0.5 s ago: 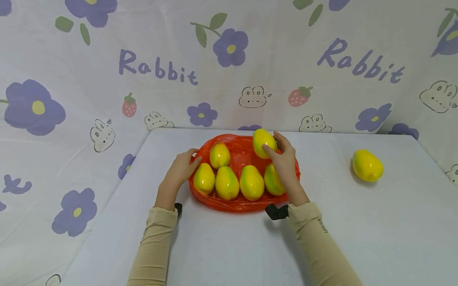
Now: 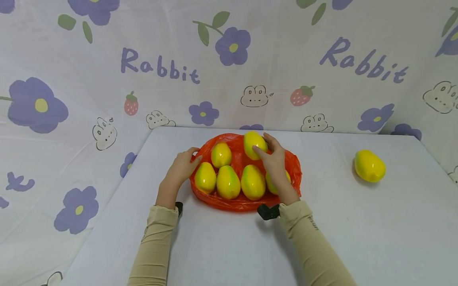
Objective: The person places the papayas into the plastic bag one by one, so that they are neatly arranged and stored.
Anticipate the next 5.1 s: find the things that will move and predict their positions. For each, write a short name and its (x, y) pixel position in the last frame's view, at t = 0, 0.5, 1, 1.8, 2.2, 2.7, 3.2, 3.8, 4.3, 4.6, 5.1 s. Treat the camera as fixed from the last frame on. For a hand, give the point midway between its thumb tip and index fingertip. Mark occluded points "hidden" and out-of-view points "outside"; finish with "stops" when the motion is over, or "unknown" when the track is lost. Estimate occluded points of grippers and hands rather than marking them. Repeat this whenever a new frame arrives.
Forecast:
yellow papaya: (255, 146) (248, 149) (245, 151) (240, 156) stops

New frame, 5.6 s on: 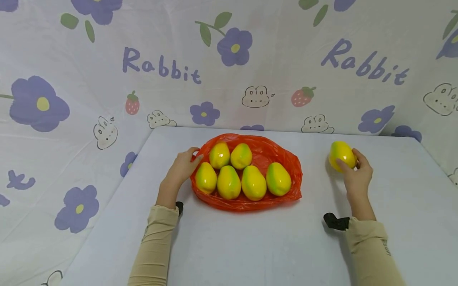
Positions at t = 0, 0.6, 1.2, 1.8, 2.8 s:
yellow papaya: (343, 157) (310, 148) (279, 144) (267, 149) (263, 154)
right hand: (340, 153) (310, 144) (282, 141) (269, 145) (274, 143)

